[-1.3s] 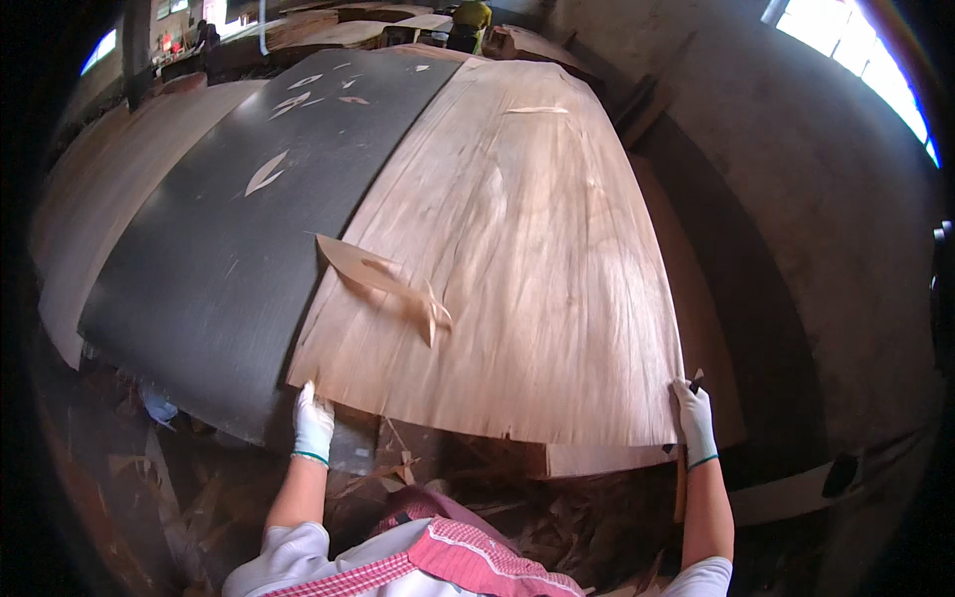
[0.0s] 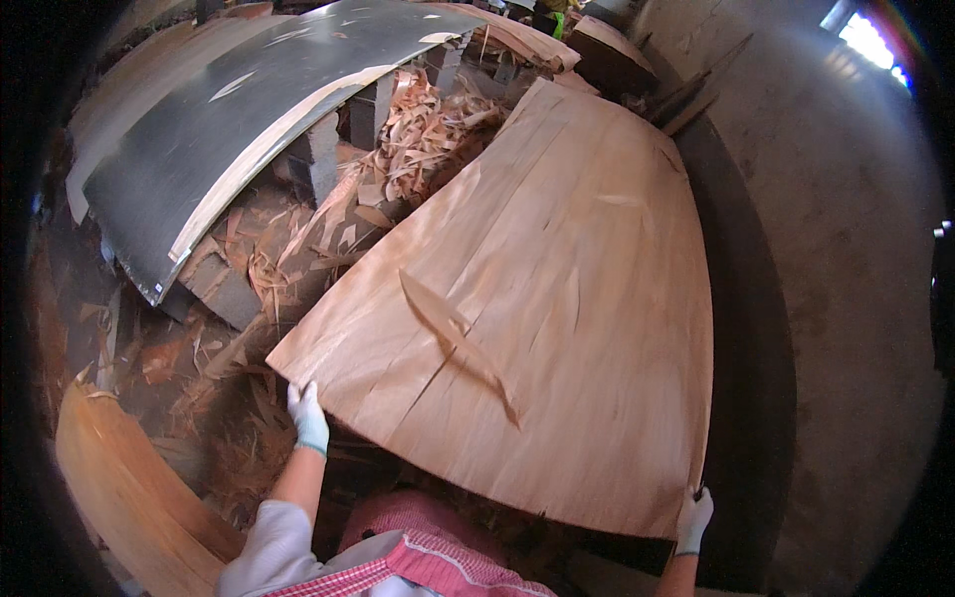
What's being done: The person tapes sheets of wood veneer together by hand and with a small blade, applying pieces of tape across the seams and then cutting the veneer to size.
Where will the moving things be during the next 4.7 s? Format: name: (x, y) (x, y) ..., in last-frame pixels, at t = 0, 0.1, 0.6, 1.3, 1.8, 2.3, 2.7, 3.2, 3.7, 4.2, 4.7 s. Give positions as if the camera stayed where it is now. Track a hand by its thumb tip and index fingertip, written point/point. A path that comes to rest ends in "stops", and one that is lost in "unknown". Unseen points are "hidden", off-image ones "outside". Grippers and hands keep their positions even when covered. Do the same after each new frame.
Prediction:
large wood veneer sheet: (545, 298) (545, 307) (579, 319) (550, 338) (559, 397) (573, 423) (693, 349) stops
leaf-shaped veneer offcut: (455, 340) (454, 358) (496, 372) (502, 372) (498, 378) (486, 375) (479, 367) (479, 367) (479, 367) (479, 367) (456, 338)
long thin bamboo stick: hidden hidden hidden (648, 545) (637, 542) (620, 537) (644, 536) (671, 533) (737, 399) (631, 395) (589, 364)
small dark blade: (698, 494) (687, 508) (687, 465) (667, 481) (655, 479) (639, 483) (627, 534) (665, 557) (643, 533) (610, 496) (555, 470)
left hand: (313, 383)/(306, 373) (311, 408)/(301, 399) (382, 394)/(368, 391) (387, 429)/(392, 433) (376, 448)/(373, 447) (359, 436)/(358, 436) (516, 494)/(514, 479) (509, 489)/(513, 468) (508, 497)/(511, 475) (540, 425)/(545, 417) (518, 382)/(515, 380)
right hand: (692, 487)/(691, 492) (683, 501)/(684, 504) (683, 463)/(688, 465) (661, 483)/(671, 482) (649, 482)/(659, 480) (635, 485)/(644, 486) (624, 530)/(635, 528) (664, 551)/(670, 556) (713, 520)/(718, 526) (603, 487)/(600, 499) (549, 463)/(542, 467)

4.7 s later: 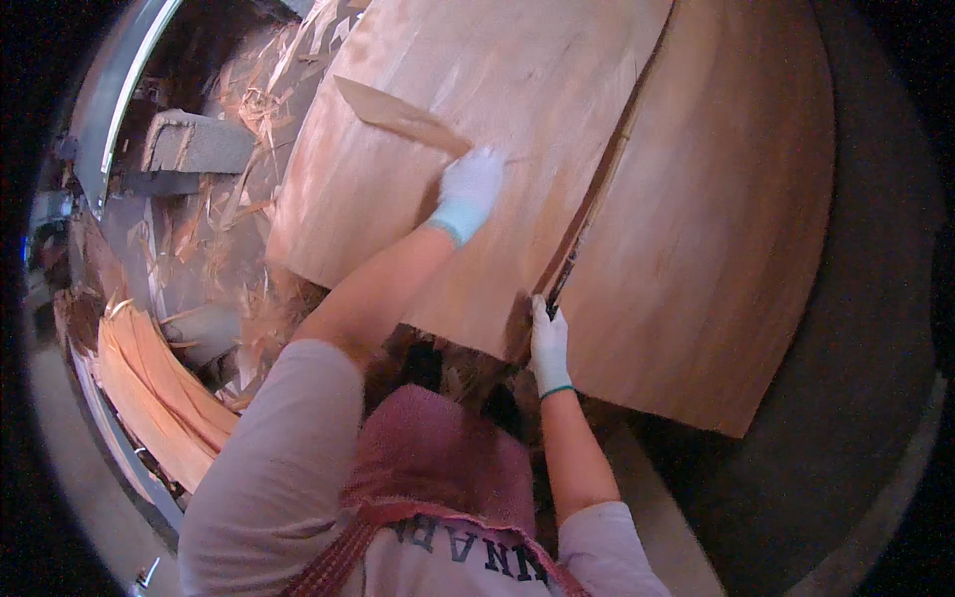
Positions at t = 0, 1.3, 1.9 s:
leaf-shaped veneer offcut: (410, 119) (300, 361) hidden
long thin bamboo stick: (619, 149) (628, 75) (540, 78)
small dark blade: (551, 307) (495, 417) (527, 459)
left hand: (492, 170)/(490, 167) (355, 431)/(357, 421) (370, 402)/(368, 412)
right hand: (539, 297)/(537, 299) (468, 414)/(472, 416) (504, 464)/(515, 448)

